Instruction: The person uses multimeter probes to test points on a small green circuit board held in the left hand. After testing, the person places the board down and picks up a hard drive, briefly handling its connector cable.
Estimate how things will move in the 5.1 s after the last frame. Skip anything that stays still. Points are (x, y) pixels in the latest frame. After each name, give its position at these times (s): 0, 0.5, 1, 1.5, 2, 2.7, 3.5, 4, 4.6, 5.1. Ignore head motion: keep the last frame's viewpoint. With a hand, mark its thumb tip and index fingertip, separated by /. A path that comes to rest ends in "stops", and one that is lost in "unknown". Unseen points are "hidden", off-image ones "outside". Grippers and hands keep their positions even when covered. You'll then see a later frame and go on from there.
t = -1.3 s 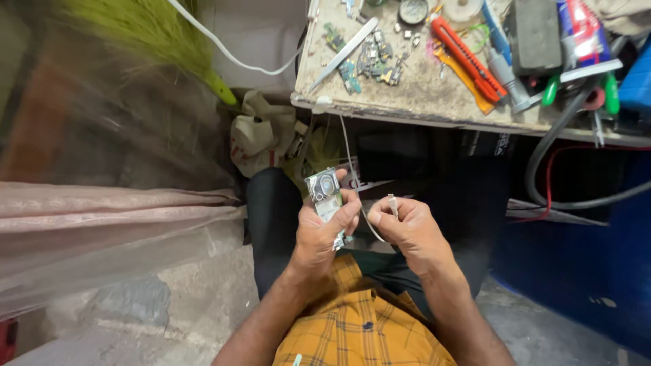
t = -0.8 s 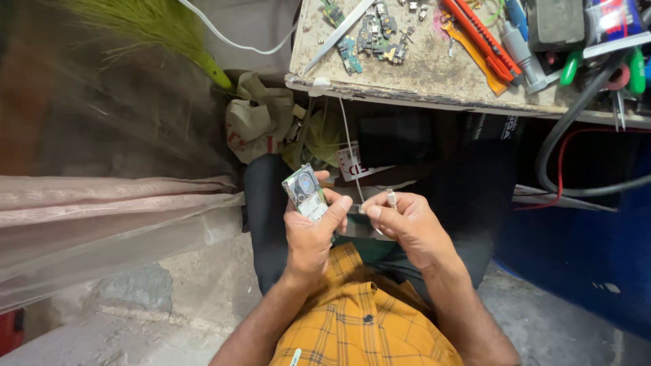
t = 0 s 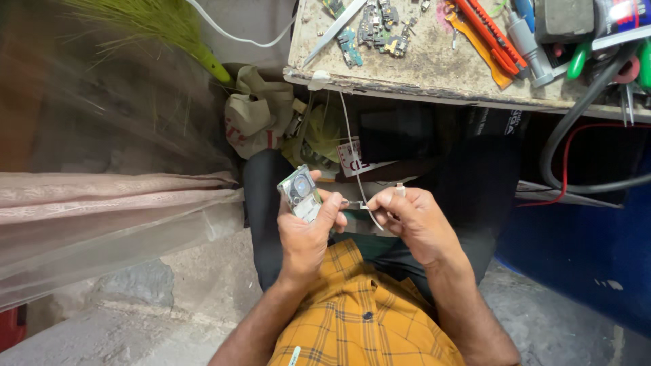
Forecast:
thin white cable with connector: (359, 181) (360, 181) (363, 181) (365, 181) (367, 179) (370, 176) (368, 175) (368, 176) (369, 176) (390, 166)
left hand: (336, 198)/(318, 174) (341, 203)/(322, 176) (342, 206)/(321, 173) (344, 207)/(320, 172) (335, 205)/(318, 173) (312, 193)/(301, 167) (287, 187)/(308, 173) (264, 183)/(308, 169) stops

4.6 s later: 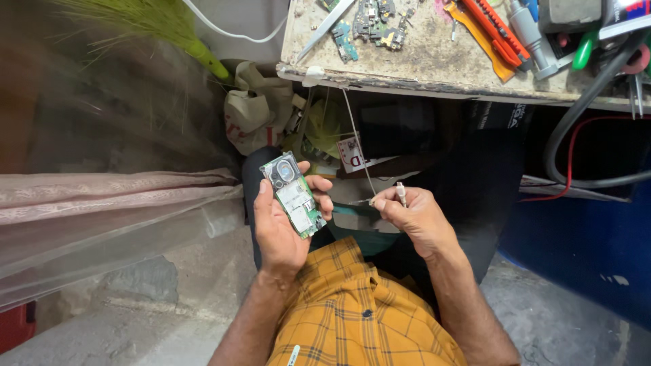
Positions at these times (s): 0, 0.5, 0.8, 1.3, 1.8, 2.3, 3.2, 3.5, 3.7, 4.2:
thin white cable with connector: (367, 174) (388, 164) (381, 163) (381, 162) (378, 163) (379, 163) (389, 168) (377, 164) (368, 170) (389, 164)
left hand: (261, 182)/(305, 166) (264, 180)/(308, 165) (264, 179)/(309, 164) (284, 181)/(314, 163) (307, 191)/(316, 167) (320, 195)/(314, 168) stops
right hand: (376, 201)/(374, 204) (370, 203)/(367, 205) (367, 203)/(365, 204) (368, 205)/(366, 203) (367, 204)/(366, 201) (368, 204)/(367, 201) (368, 209)/(367, 207) stops

